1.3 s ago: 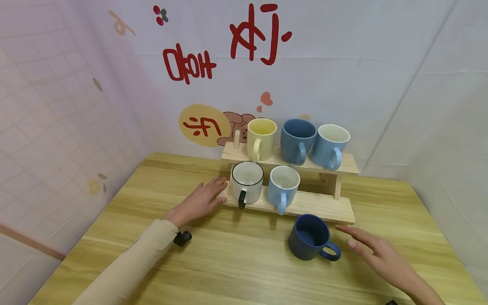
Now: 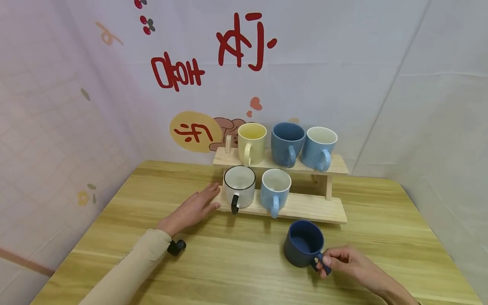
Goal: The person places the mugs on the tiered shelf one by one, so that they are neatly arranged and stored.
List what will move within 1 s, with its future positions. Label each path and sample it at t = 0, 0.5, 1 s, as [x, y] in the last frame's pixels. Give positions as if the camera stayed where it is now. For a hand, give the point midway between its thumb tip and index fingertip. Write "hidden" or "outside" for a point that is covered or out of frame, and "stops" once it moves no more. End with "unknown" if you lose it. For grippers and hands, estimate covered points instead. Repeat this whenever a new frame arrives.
dark navy blue mug: [303, 243] [305, 239] [311, 219]
right hand: [325, 267] [326, 261] [331, 244]

